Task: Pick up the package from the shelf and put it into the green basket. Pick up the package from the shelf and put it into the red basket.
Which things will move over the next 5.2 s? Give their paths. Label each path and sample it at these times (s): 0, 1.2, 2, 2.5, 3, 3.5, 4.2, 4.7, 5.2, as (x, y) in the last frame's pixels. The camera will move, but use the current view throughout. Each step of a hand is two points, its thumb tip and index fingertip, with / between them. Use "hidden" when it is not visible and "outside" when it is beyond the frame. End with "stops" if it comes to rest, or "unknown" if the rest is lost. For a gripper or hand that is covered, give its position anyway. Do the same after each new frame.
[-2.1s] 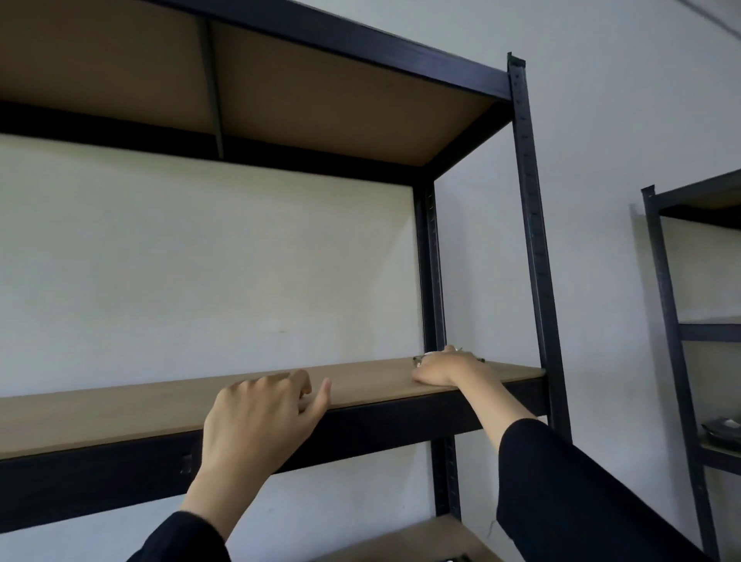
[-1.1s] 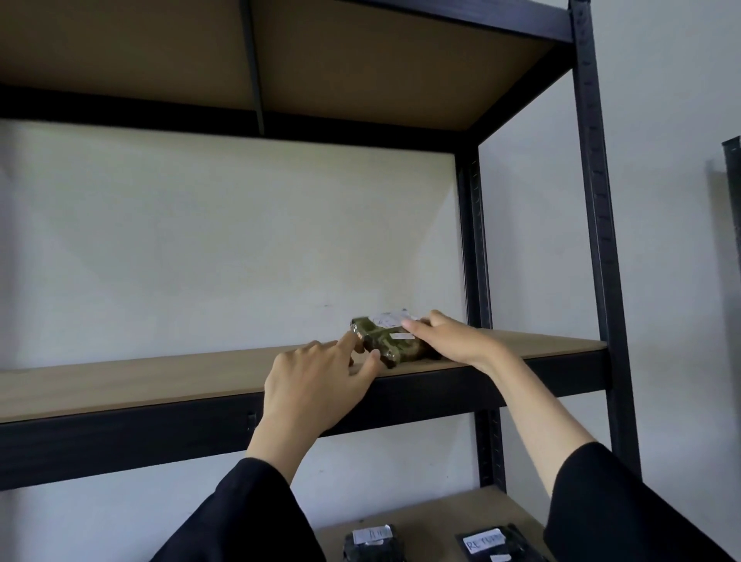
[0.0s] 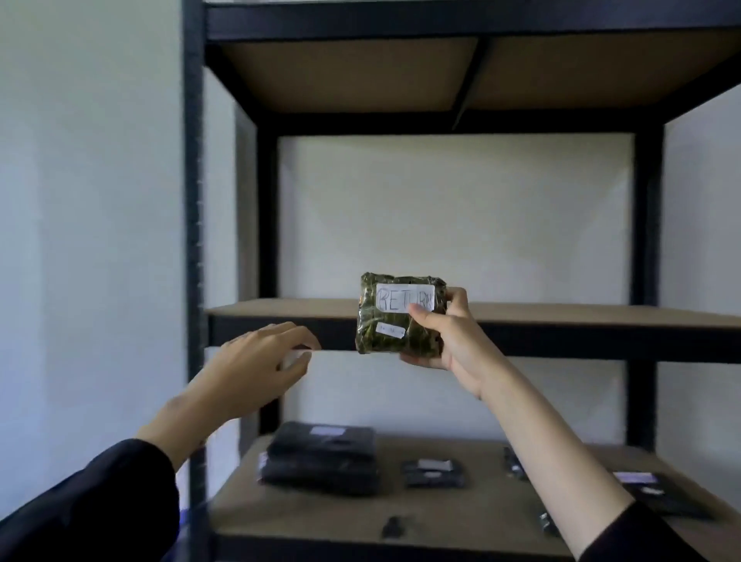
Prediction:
olive-green wrapped package: (401, 315) outside outside outside stops
left hand: (313, 348)/(325, 344) outside outside outside outside outside outside/(11, 491) (214, 521)/(236, 522) (357, 534)/(368, 515)
right hand: (406, 306)/(426, 298) outside outside outside outside outside (56, 507)/(29, 510) (283, 557)/(269, 555) (417, 521)/(408, 518)

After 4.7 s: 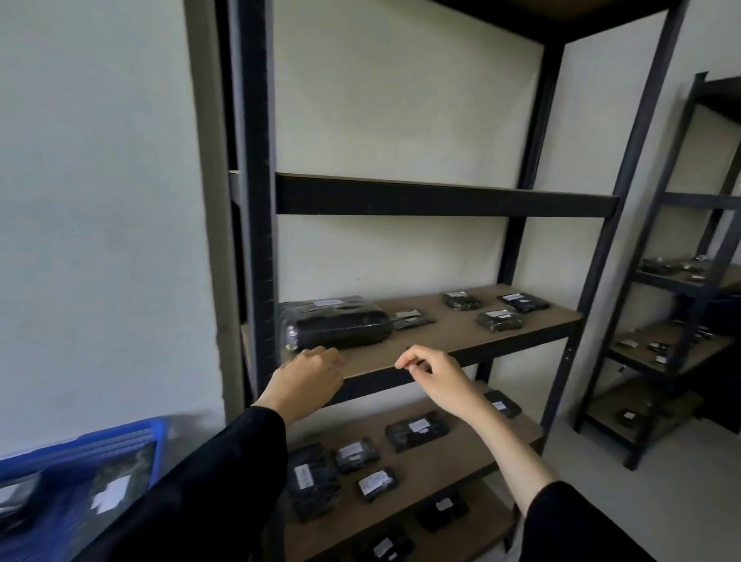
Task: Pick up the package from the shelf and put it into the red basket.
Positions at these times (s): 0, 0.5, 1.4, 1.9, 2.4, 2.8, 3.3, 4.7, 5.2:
flat black package: (409, 319) (409, 319) (408, 319) (419, 309) (427, 311) (358, 350) (110, 559) outside outside
left hand: (329, 366)/(336, 365) (405, 355)/(400, 345) (436, 335)/(402, 318) (433, 333)/(405, 318) (425, 345)/(419, 334) (318, 423)/(316, 426) outside outside outside
right hand: (412, 364)/(397, 368) (438, 338)/(428, 339) (419, 312)/(424, 308) (430, 309)/(426, 301) (438, 312)/(432, 302) (370, 352)/(366, 333) (136, 547)/(141, 515) outside outside

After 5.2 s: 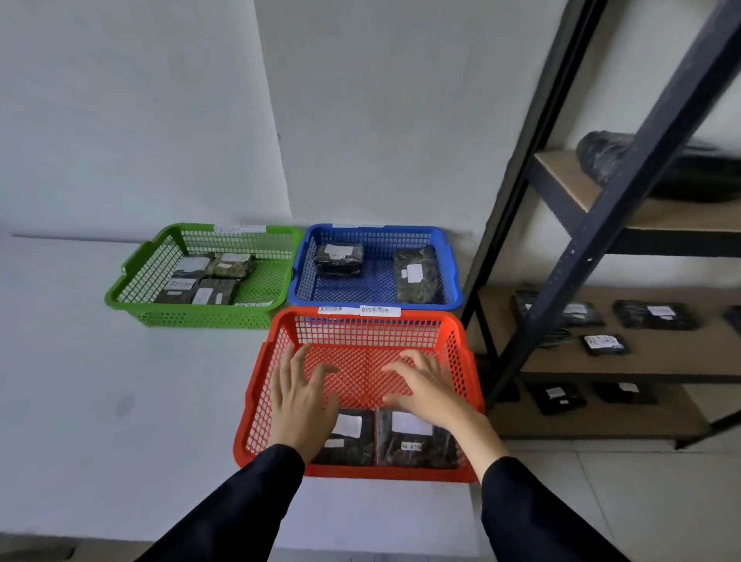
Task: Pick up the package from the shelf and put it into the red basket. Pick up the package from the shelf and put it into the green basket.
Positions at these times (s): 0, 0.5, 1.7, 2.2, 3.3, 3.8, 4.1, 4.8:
dark green wrapped package: outside outside outside outside outside outside outside (479, 370)
left hand: (329, 394)/(334, 374) (581, 305)/(587, 300) outside outside outside outside outside/(729, 313) (355, 411)/(358, 393)
right hand: (381, 395)/(381, 364) (663, 323)/(646, 311) outside outside outside outside outside (469, 415)/(479, 338)

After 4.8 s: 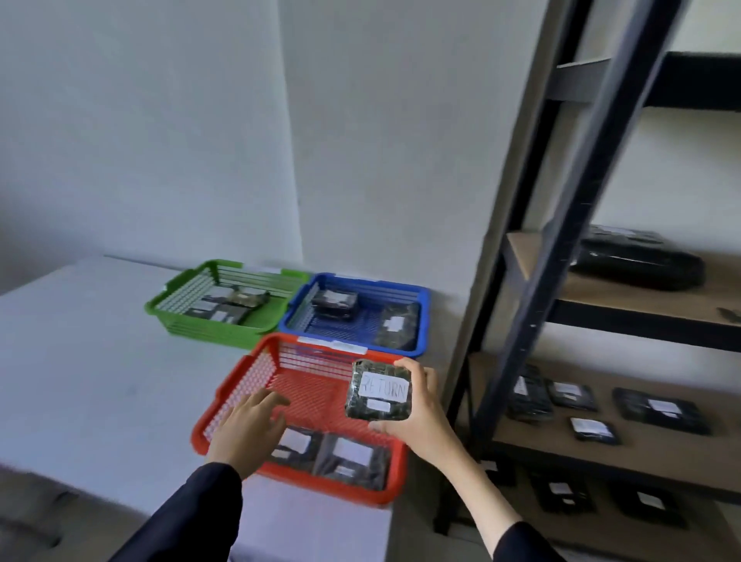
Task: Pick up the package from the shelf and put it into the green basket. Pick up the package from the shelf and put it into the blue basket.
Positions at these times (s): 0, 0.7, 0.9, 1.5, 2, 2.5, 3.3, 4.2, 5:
dark green wrapped package: (380, 390) (299, 383) (292, 372) (271, 326) (250, 298) (256, 322) stops
left hand: (282, 413)/(291, 400) (227, 392)/(225, 369) (235, 371)/(228, 353) (234, 329)/(229, 341) (205, 300)/(215, 314) (214, 315)/(204, 328) (214, 302)/(215, 320) (403, 328)/(398, 339) (684, 307)/(680, 302)
right hand: (367, 429)/(389, 365) (287, 414)/(312, 371) (292, 361)/(308, 357) (290, 311)/(284, 315) (258, 290)/(264, 290) (269, 315)/(268, 314) (251, 306)/(267, 295) (499, 363)/(474, 356) outside/(739, 315)

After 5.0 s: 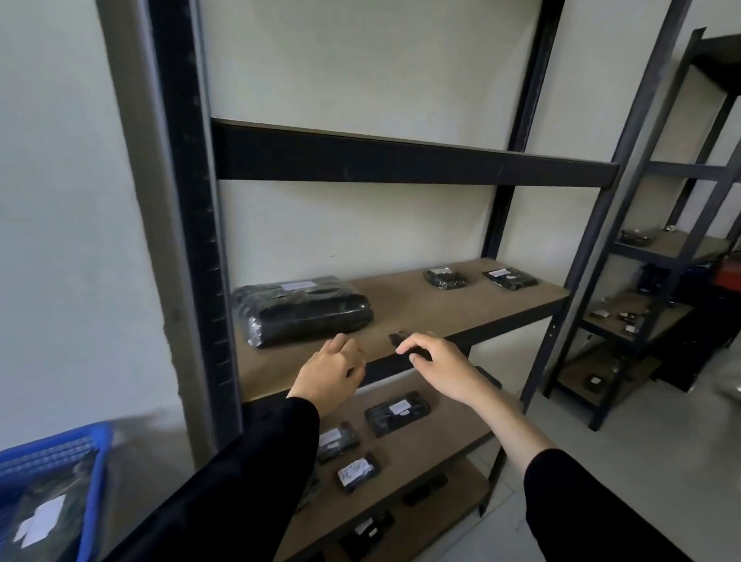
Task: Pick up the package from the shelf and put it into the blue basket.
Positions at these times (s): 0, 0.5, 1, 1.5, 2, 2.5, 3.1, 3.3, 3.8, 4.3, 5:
small crinkled black package: (446, 278) (446, 278) (446, 278) (443, 279) (449, 284) (410, 316) (362, 408) (311, 531) outside outside outside
left hand: (362, 359)/(360, 351) (419, 327)/(404, 317) (425, 293)/(408, 283) (424, 290)/(410, 281) (423, 299)/(414, 288) (397, 352)/(390, 329) (279, 486)/(286, 457) outside outside outside outside
right hand: (412, 352)/(397, 352) (428, 320)/(420, 319) (453, 277)/(463, 272) (449, 273)/(458, 275) (454, 283)/(457, 276) (413, 316)/(420, 309) (369, 410)/(377, 398) (321, 537)/(333, 516) outside outside outside

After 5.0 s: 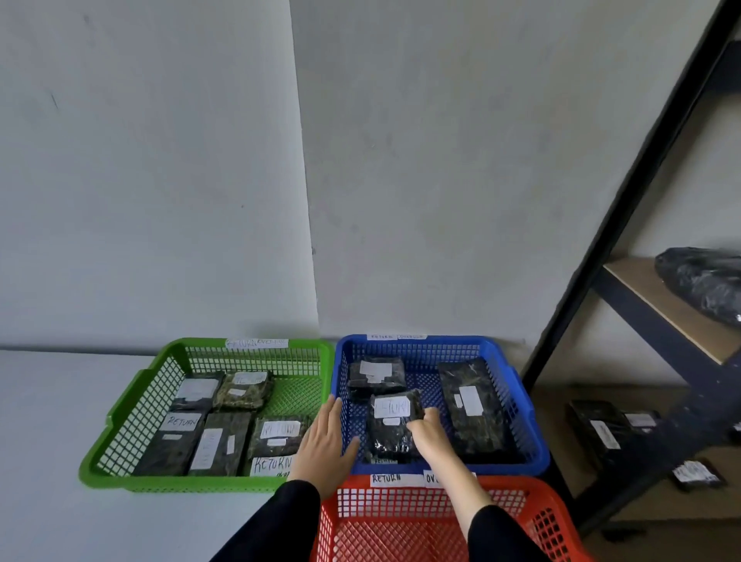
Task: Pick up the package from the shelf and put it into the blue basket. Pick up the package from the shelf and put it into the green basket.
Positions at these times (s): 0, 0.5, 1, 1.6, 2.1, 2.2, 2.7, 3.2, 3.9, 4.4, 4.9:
small crinkled black package: (395, 423) (381, 417) (378, 417) (376, 429) (379, 426) (379, 425) (387, 434) (387, 434) hidden hidden hidden
left hand: (363, 431)/(337, 390) (357, 453)/(341, 418) (358, 455)/(346, 414) (357, 454)/(347, 414) (358, 456)/(348, 418) (359, 454)/(345, 416) (426, 407)/(418, 392) outside outside outside outside
right hand: (414, 423)/(426, 408) (397, 420)/(404, 402) (387, 424)/(402, 390) (379, 432)/(369, 408) (380, 450)/(371, 449) (381, 448)/(368, 449) (503, 420)/(482, 418) outside outside outside outside

